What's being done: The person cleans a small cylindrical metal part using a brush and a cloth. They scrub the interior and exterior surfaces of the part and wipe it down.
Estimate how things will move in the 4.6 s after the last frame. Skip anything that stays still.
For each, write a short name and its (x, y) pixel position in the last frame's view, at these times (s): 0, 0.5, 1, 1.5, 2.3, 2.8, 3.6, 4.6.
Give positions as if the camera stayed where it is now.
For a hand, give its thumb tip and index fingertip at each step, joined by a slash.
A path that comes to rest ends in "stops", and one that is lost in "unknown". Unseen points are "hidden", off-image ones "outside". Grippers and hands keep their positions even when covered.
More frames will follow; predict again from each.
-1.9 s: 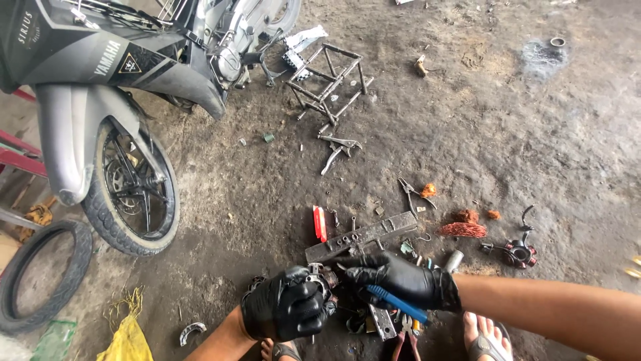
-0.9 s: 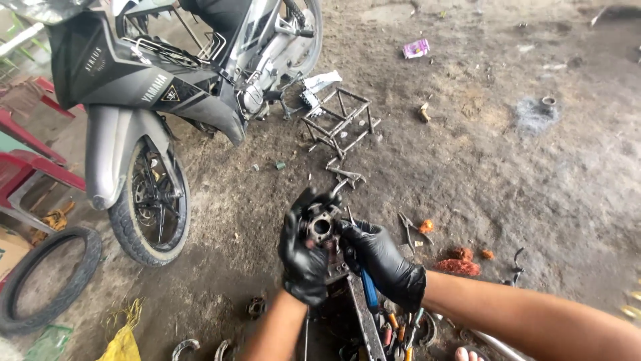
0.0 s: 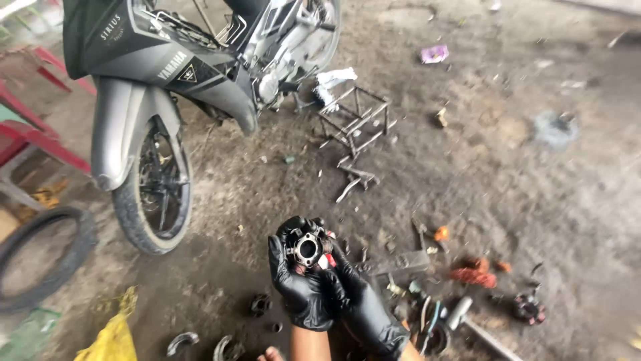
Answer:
round metal stator with copper coils: (307, 249) (316, 255) (330, 258) (331, 262) (334, 262) (334, 260) (335, 268) (334, 269)
blue-handled utility knife: (335, 271) (339, 271) (343, 271) (345, 272) (356, 273) (359, 279) (354, 276) (377, 308)
left hand: (269, 239)/(294, 220) (282, 252)/(303, 235) (308, 251)/(318, 239) (308, 255)/(317, 245) (311, 250)/(323, 240) (312, 250)/(324, 241) (315, 259)/(328, 250) (319, 265)/(331, 260)
right hand: (325, 279)/(326, 248) (336, 274)/(336, 247) (344, 277)/(341, 257) (345, 276)/(340, 259) (353, 273)/(348, 252) (349, 281)/(346, 251) (352, 277)/(345, 256) (362, 265)/(351, 274)

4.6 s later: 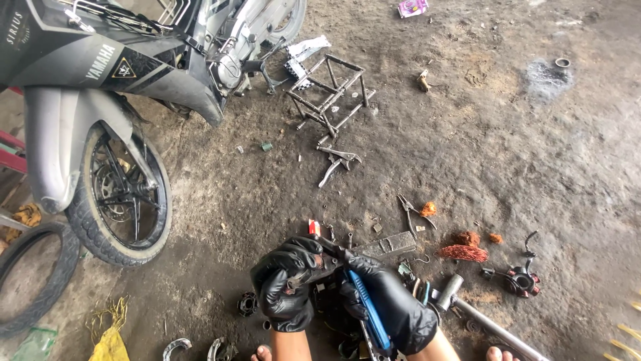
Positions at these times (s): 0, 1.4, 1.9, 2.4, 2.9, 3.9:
round metal stator with copper coils: (309, 273) (303, 258) (309, 265) (306, 267) (304, 257) (317, 253)
blue-handled utility knife: (365, 303) (339, 283) (341, 284) (336, 288) (362, 307) (351, 277)
left hand: (290, 271)/(305, 263) (279, 242)/(293, 233) (288, 244)/(307, 236) (291, 242)/(311, 243) (284, 232)/(307, 229) (294, 232)/(307, 226)
right hand: (346, 259)/(336, 269) (331, 287)/(325, 267) (332, 285)/(327, 255) (328, 290)/(321, 268) (343, 271)/(333, 280) (337, 278)/(335, 241)

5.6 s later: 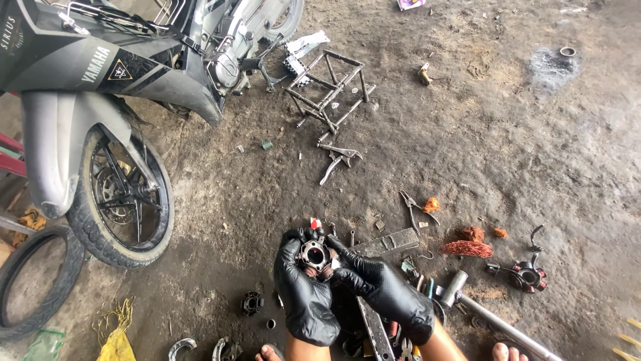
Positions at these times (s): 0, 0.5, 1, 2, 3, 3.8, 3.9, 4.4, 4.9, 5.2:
blue-handled utility knife: (340, 270) (341, 265) (349, 287) (342, 265) (339, 264) (365, 302) (363, 299) (340, 290) (336, 295) (333, 294)
left hand: (293, 239)/(303, 233) (294, 240)/(300, 232) (297, 249)/(301, 240) (295, 259)/(299, 247) (291, 255)/(296, 244) (286, 234)/(295, 215) (281, 231)/(298, 217) (275, 227)/(299, 243) (298, 223)/(308, 240) (299, 227)/(307, 235)
right hand: (340, 273)/(336, 253) (342, 272)/(336, 247) (342, 271)/(336, 248) (341, 269)/(334, 248) (340, 270)/(333, 251) (349, 257)/(339, 256) (350, 260)/(340, 261) (329, 292)/(321, 270) (324, 300)/(322, 283) (319, 297)/(314, 274)

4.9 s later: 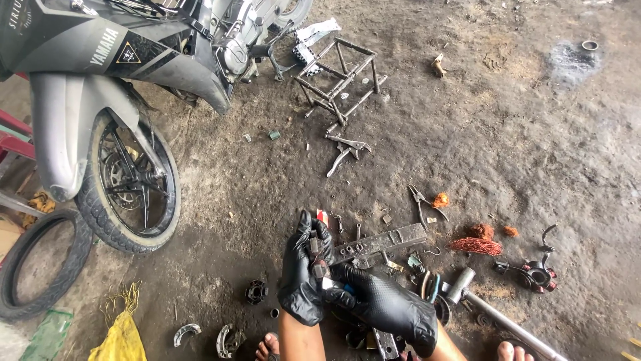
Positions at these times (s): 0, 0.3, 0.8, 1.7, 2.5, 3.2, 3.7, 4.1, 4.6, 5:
round metal stator with copper coils: (317, 258) (317, 258) (320, 259) (323, 261) (329, 266) (336, 268) (336, 264) (338, 264) (350, 255) (349, 257)
blue-handled utility knife: (343, 288) (339, 286) (338, 287) (339, 287) (344, 294) (343, 289) (344, 286) (348, 288) (356, 277) (355, 284)
left hand: (304, 213)/(314, 231) (305, 217)/(314, 225) (317, 220)/(324, 232) (330, 224)/(334, 231) (337, 228)/(341, 237) (344, 228)/(347, 243) (343, 228)/(347, 239) (343, 225)/(346, 242) (339, 223)/(356, 237) (339, 221)/(353, 235)
right hand: (331, 293)/(328, 275) (325, 290)/(321, 266) (328, 295)/(324, 283) (333, 293)/(332, 285) (335, 299)/(337, 290) (345, 294)/(352, 290) (342, 295)/(349, 294) (345, 295)/(352, 291) (351, 285)/(350, 283) (351, 293)/(344, 278)

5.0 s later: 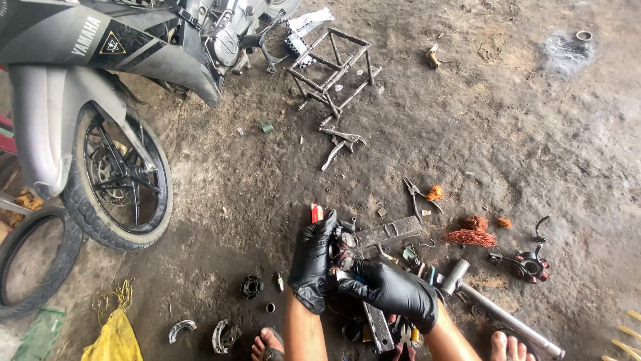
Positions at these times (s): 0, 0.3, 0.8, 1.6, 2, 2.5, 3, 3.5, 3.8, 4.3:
round metal stator with copper coils: (343, 250) (344, 251) (345, 250) (330, 235) (326, 234) (326, 232) (323, 236) (329, 244) stops
blue-handled utility knife: (349, 277) (349, 275) (351, 272) (354, 267) (356, 264) (355, 259) (354, 258) (350, 252) (348, 246) (347, 247)
left hand: (332, 214)/(346, 228) (335, 216)/(347, 232) (334, 217)/(348, 226) (325, 217)/(325, 203) (315, 217)/(317, 205) (312, 219)/(313, 210) (303, 228)/(302, 211) (306, 254)/(303, 234) (308, 261)/(299, 236) (299, 256)/(293, 235)
right hand: (345, 286)/(338, 271) (346, 282)/(346, 283) (348, 282)/(345, 282) (343, 269)/(340, 243) (346, 271)/(340, 243) (343, 265)/(343, 238) (340, 264)/(339, 239) (343, 256)/(342, 231) (345, 256)/(341, 235) (344, 257)/(337, 238)

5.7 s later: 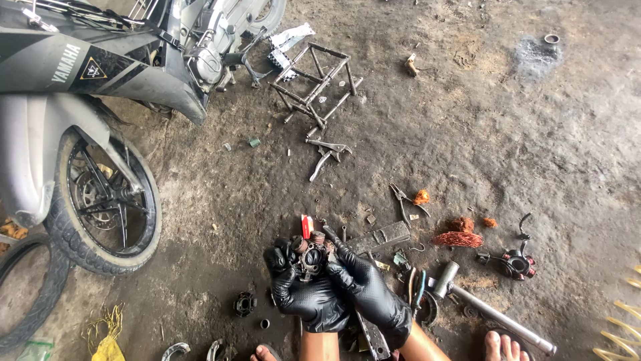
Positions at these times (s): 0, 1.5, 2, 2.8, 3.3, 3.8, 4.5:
blue-handled utility knife: (332, 251) (335, 263) (335, 264) (333, 255) (335, 256) (340, 262) (337, 264)
left hand: (301, 337)/(293, 312) (290, 277)/(286, 247) (290, 271)/(289, 251) (291, 268)/(294, 253) (291, 273)/(283, 254) (295, 275)/(287, 257) (289, 271)/(283, 269)
right hand: (332, 269)/(326, 249) (329, 272)/(324, 249) (329, 270)/(325, 242) (332, 266)/(326, 246) (332, 268)/(325, 249) (335, 271)/(327, 252) (331, 275)/(328, 266)

